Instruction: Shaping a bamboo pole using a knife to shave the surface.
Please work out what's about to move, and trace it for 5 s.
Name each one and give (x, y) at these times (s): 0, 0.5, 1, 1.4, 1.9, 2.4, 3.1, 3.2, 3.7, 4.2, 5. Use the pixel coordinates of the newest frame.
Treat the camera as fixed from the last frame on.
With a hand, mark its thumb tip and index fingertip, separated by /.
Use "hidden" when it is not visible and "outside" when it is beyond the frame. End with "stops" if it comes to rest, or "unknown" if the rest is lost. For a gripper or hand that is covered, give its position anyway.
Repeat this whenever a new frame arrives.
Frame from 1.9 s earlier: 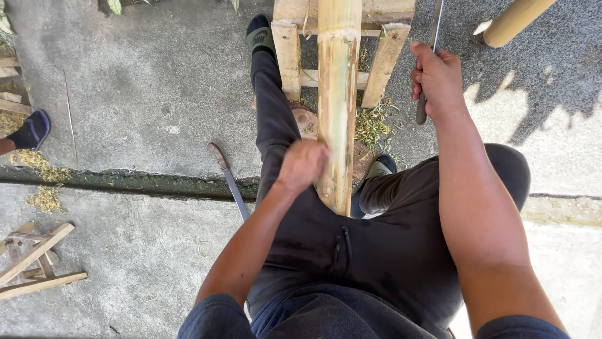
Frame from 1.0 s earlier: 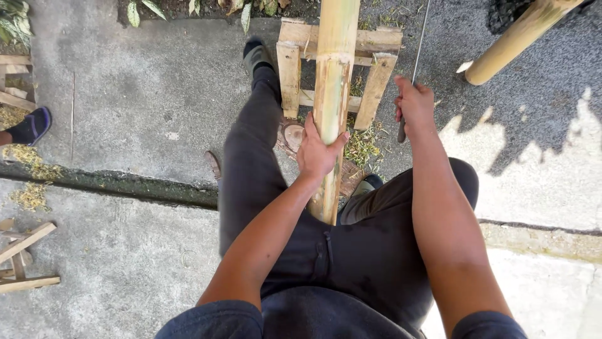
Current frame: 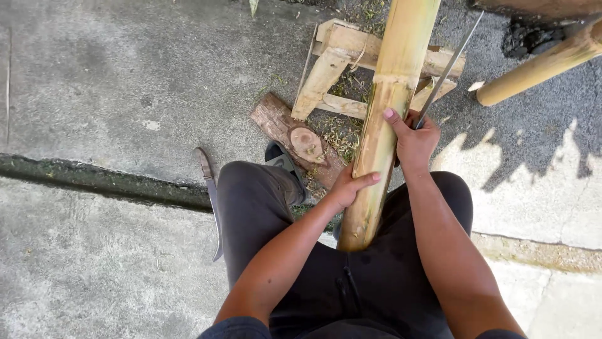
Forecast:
thick, partly shaved bamboo pole: (386, 118) (386, 114) (381, 122) (382, 125) (388, 128) (390, 122) (389, 136) stops
straight knife with shiny blade and dark handle: (429, 102) (434, 99) (430, 101) (424, 107) (417, 150) (405, 163) (393, 188) (394, 191) (400, 199) (400, 198) (408, 163)
left hand: (378, 175)/(373, 160) (381, 170)/(370, 160) (393, 159)/(355, 147) (390, 165)/(363, 156) (372, 143)/(370, 127) (396, 157)/(362, 120) (355, 153)/(331, 132) (390, 169)/(381, 143) (399, 171)/(385, 146) (402, 166)/(387, 146) (412, 125)/(398, 107)
right hand: (389, 110)/(400, 115) (393, 107)/(401, 113) (401, 108)/(405, 118) (402, 116)/(399, 128) (406, 163)/(424, 178) (398, 172)/(429, 179) (385, 197)/(416, 205) (387, 198)/(417, 205) (383, 207)/(411, 206) (381, 207)/(407, 208) (387, 172)/(415, 179)

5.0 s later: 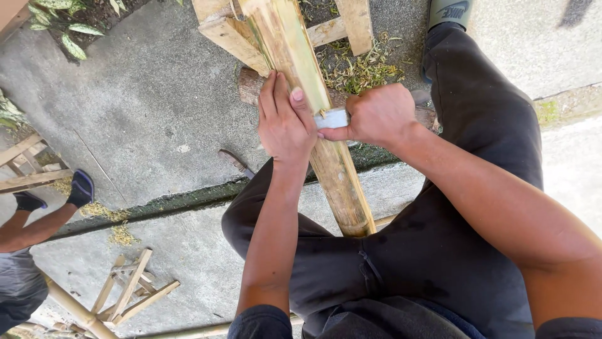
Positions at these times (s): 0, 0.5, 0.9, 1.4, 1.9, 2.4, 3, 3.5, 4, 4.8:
straight knife with shiny blade and dark handle: (334, 119) (307, 45) (304, 37) (303, 20) (346, 141) (324, 85) (345, 119) (304, 31) (310, 40) (321, 65)
left hand: (297, 88)/(279, 71) (260, 1)/outside outside outside (307, 115)/(289, 95) (277, 47)/(269, 35) (300, 89)/(285, 69) outside outside (263, 12)/(258, 1)
right hand: (320, 139)/(366, 121) (294, 67)/(342, 43) (288, 57)/(339, 40) (287, 44)/(328, 23) (334, 158)/(375, 139) (310, 102)/(353, 83) (332, 139)/(372, 117) (294, 58)/(341, 38) (298, 63)/(346, 39) (307, 82)/(356, 65)

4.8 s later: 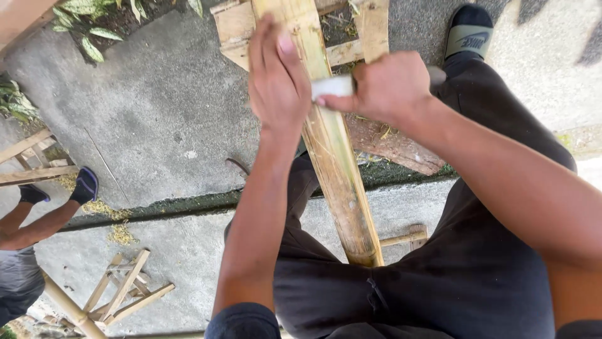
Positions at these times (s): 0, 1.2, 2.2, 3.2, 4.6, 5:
straight knife with shiny blade and dark handle: (336, 87) (319, 30) (362, 177) (360, 174) (339, 151) (348, 175)
left hand: (280, 33)/(276, 20) outside (322, 156)/(315, 134) (328, 154)/(314, 133) (297, 139)/(300, 122) (304, 159)/(304, 133)
right hand: (320, 102)/(372, 87) (305, 58)/(353, 40) (353, 193)/(395, 178) (350, 190)/(391, 174) (327, 172)/(372, 157) (336, 188)/(381, 174)

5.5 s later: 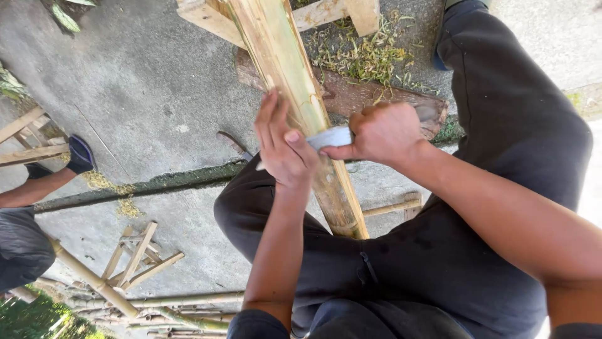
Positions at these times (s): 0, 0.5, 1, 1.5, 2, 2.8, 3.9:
straight knife with shiny blade and dark handle: (335, 137) (336, 140) (332, 143) (325, 118) (315, 89) (319, 69) (319, 14)
left hand: (289, 131)/(285, 99) (296, 130)/(289, 103) (282, 131)/(280, 101) (273, 98)/(270, 72) (260, 69)/(257, 44) (259, 35)/(254, 12) unknown
right hand: (326, 157)/(370, 140) (326, 158)/(371, 139) (320, 159)/(362, 139) (313, 135)/(349, 110) (304, 116)/(352, 96) (306, 92)/(358, 66) (300, 22)/(341, 31)

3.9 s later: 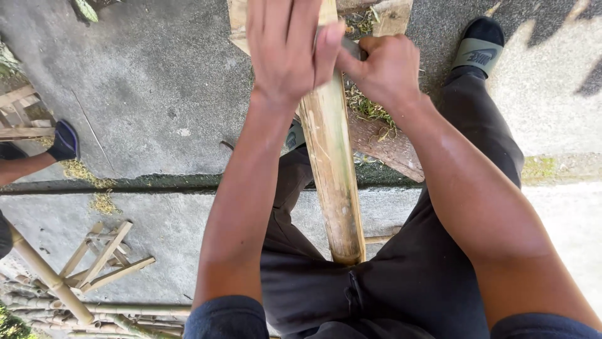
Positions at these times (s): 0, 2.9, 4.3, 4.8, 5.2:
straight knife with shiny blade and dark handle: (350, 47) (325, 68) (336, 77) (346, 88) (359, 65)
right hand: (332, 51)/(367, 66) (305, 80)/(348, 88) (315, 95)/(366, 87) (325, 102)/(374, 93) (318, 72)/(337, 102)

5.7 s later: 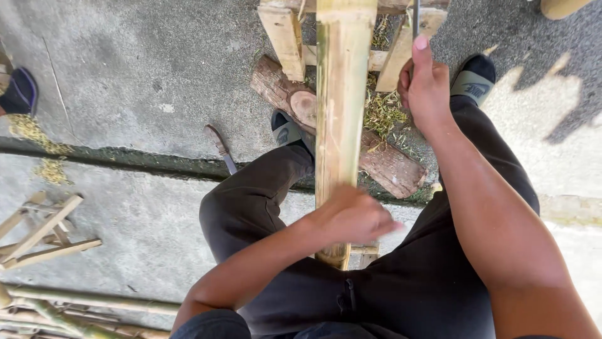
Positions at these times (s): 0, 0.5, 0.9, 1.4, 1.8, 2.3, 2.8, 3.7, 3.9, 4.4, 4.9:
thick, partly shaved bamboo pole: (340, 113) (356, 113) (348, 101) (352, 92) stops
straight knife with shiny blade and dark handle: (416, 28) (385, 108) (366, 129) (366, 126) (369, 114) (371, 98) (375, 62) (364, 116) (366, 110) (368, 96) (369, 86)
left hand: (385, 199)/(372, 182) (338, 108)/(325, 69) (332, 113)/(333, 84) (324, 97)/(336, 83) (325, 86)/(341, 81) (325, 67)/(348, 68) (324, 29)/(353, 44) (326, 89)/(326, 66) (327, 81)/(335, 66) (322, 62)/(339, 59) (323, 51)/(343, 58)
right hand: (424, 41)/(409, 84) (378, 121)/(418, 133) (359, 142)/(407, 144) (361, 139)/(406, 139) (365, 130)/(412, 127) (365, 115)/(416, 112) (370, 82)/(423, 77) (359, 130)/(407, 131) (359, 125)/(407, 123) (359, 117)/(410, 112) (360, 107)/(411, 102)

